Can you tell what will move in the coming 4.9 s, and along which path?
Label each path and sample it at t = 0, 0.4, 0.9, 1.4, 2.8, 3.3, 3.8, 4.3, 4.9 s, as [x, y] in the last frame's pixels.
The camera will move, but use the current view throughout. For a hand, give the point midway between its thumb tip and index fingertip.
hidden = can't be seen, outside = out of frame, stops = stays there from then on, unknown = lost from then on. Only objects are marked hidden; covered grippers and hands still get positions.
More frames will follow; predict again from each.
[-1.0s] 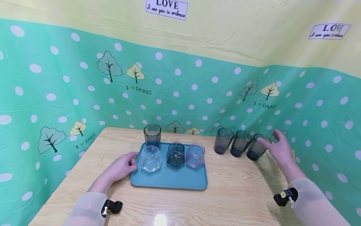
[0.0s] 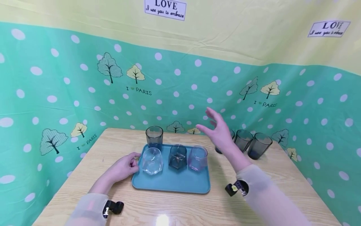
tall smoky gray tumbler: [155, 137] [155, 137] [155, 137] [155, 137] [154, 136] [155, 136] [155, 136] [156, 135] [164, 127]
right hand: [201, 116] [177, 120] [159, 125] [154, 129] [151, 132] [151, 132] unknown

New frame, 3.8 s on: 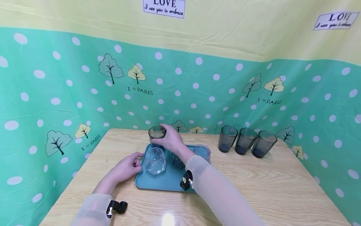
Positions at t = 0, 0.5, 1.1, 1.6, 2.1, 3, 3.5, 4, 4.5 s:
tall smoky gray tumbler: [157, 136] [158, 135] [165, 127] [181, 123] [198, 125] [242, 137] [260, 144] [275, 149] [283, 150]

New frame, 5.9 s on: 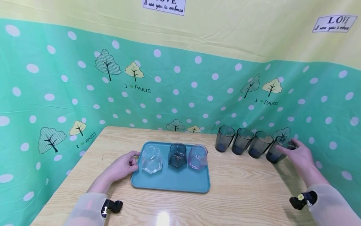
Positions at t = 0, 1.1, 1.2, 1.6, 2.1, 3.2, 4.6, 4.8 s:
right hand: [287, 141] [287, 140] [287, 140] [289, 132] [269, 129] [207, 145] [196, 154] [196, 154]

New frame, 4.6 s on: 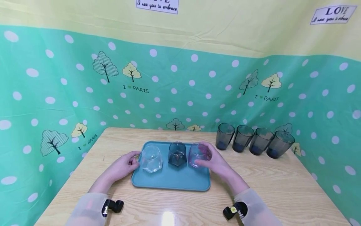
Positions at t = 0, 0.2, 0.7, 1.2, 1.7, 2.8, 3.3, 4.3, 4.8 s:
pink faceted glass: [198, 156] [198, 156] [199, 154] [202, 152] [211, 151] [225, 154] stops
right hand: [195, 153] [195, 153] [197, 151] [201, 148] [209, 147] [224, 151] stops

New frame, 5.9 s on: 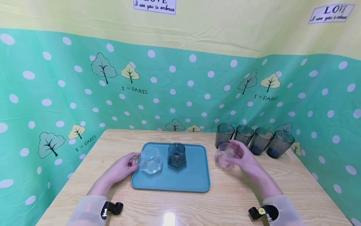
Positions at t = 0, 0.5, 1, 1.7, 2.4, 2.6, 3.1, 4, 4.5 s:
right hand: [228, 150] [226, 141] [201, 139] [178, 145] [175, 150] stops

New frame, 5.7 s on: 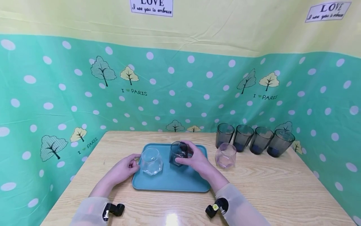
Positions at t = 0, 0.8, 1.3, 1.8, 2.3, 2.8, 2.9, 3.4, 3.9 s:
dark gray faceted glass: [179, 154] [189, 146] [210, 143] [230, 138] [247, 138] [254, 142] [254, 144] [255, 150] [252, 154]
right hand: [176, 150] [188, 142] [210, 139] [231, 135] [248, 134] [255, 138] [255, 139] [255, 145] [253, 151]

